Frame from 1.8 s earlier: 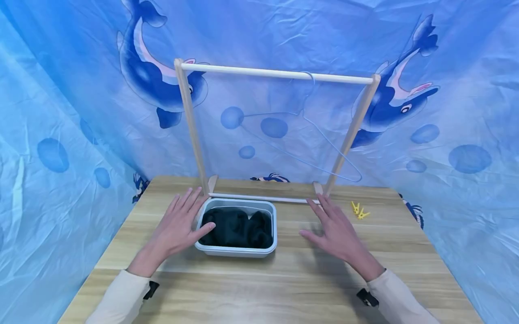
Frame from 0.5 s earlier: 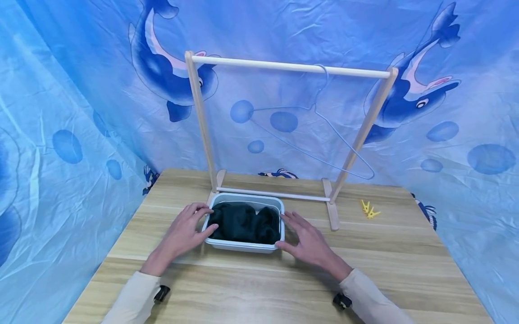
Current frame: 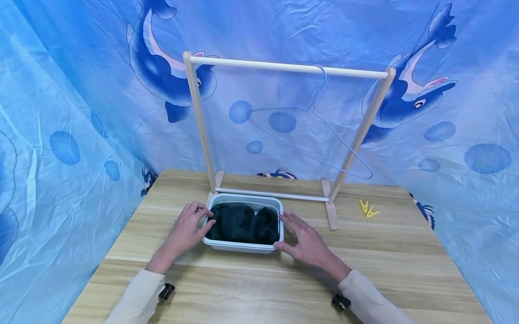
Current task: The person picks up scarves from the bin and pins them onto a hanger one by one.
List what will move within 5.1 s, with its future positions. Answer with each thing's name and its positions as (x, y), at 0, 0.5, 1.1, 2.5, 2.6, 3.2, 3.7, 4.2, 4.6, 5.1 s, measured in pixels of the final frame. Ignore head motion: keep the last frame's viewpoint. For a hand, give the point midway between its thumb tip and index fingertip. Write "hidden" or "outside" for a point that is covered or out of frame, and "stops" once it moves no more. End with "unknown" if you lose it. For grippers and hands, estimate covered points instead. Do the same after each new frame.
left hand: (207, 221) (211, 215) (211, 215) (209, 204) (208, 208) (208, 222) (217, 216) (217, 215) (218, 211) (216, 205)

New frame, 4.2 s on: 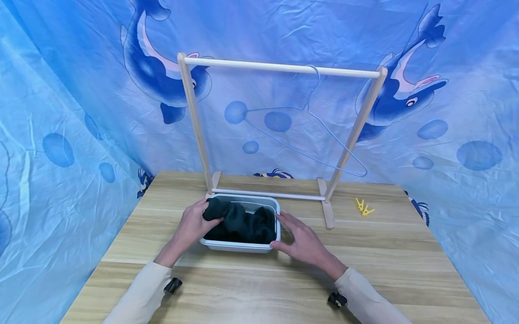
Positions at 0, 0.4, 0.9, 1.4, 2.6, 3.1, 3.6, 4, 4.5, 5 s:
dark green scarf: (238, 222) (237, 221) (236, 219) (234, 215) (230, 203) (231, 198) (232, 195) (233, 198) (240, 196) (248, 197)
left hand: (213, 215) (214, 211) (212, 205) (211, 198) (209, 172) (208, 166) (206, 161) (207, 161) (213, 158) (225, 159)

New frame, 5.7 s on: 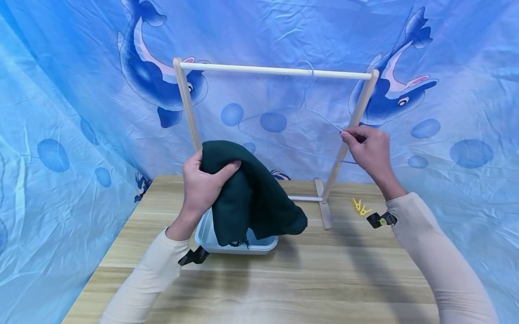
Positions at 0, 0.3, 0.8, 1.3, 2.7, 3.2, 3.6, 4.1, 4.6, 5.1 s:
dark green scarf: (248, 195) (247, 196) (248, 190) (251, 194) (254, 179) (255, 187) (251, 177) (250, 186) (245, 188) (247, 190)
light blue wire hanger: (302, 125) (304, 115) (302, 112) (286, 139) (260, 172) (259, 171) (256, 179) (258, 171) stops
left hand: (227, 159) (226, 158) (226, 153) (227, 153) (224, 136) (229, 148) (223, 140) (223, 151) (219, 160) (223, 171)
right hand: (340, 131) (344, 122) (342, 122) (324, 147) (297, 185) (296, 184) (291, 194) (294, 186) stops

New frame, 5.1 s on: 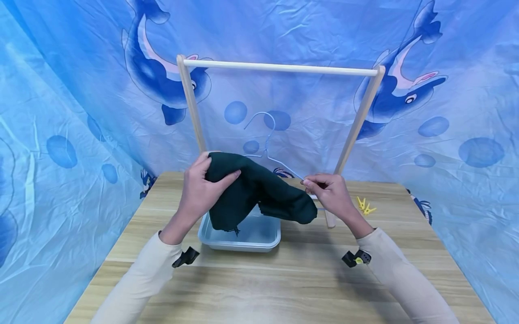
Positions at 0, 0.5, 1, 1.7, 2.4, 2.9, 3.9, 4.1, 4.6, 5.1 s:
dark green scarf: (253, 188) (254, 188) (253, 187) (260, 187) (249, 192) (252, 195) (244, 200) (242, 200) (239, 204) (244, 191)
light blue wire hanger: (264, 171) (264, 169) (264, 170) (258, 172) (263, 167) (254, 172) (258, 171) (259, 170) (260, 166) (257, 137)
left hand: (229, 170) (224, 173) (226, 166) (238, 146) (229, 165) (235, 167) (224, 180) (222, 180) (210, 166) (194, 149)
right hand: (299, 184) (300, 182) (300, 182) (294, 186) (299, 182) (291, 185) (296, 186) (298, 185) (300, 180) (304, 150)

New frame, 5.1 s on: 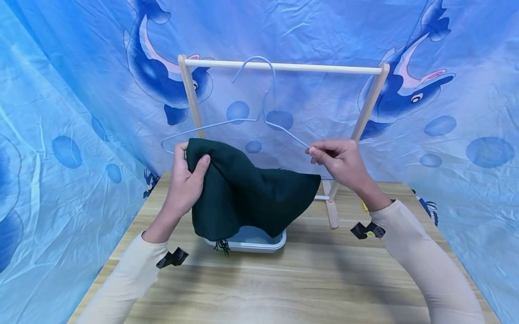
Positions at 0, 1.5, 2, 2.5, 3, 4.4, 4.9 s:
dark green scarf: (246, 193) (250, 200) (248, 201) (245, 203) (243, 199) (246, 207) (244, 206)
light blue wire hanger: (259, 139) (251, 144) (250, 143) (246, 147) (236, 155) stops
left hand: (196, 151) (208, 160) (268, 187) (264, 177) (260, 159) (285, 178) (300, 196)
right hand: (306, 152) (300, 153) (299, 153) (295, 159) (287, 167) stops

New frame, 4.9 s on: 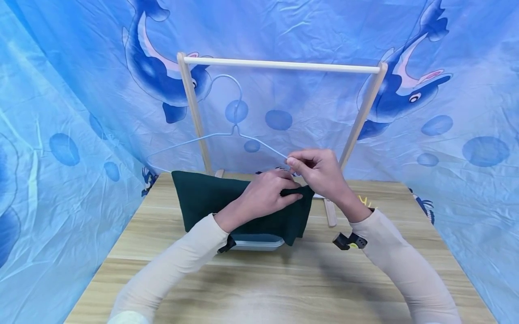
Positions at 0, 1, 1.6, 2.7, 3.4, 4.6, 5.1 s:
dark green scarf: (242, 205) (253, 207) (258, 206) stops
light blue wire hanger: (234, 152) (245, 147) (252, 147) (259, 151) stops
left hand: (297, 195) (280, 189) (243, 183) (212, 176) (200, 171) stops
right hand: (284, 162) (294, 159) (299, 158) (304, 162) stops

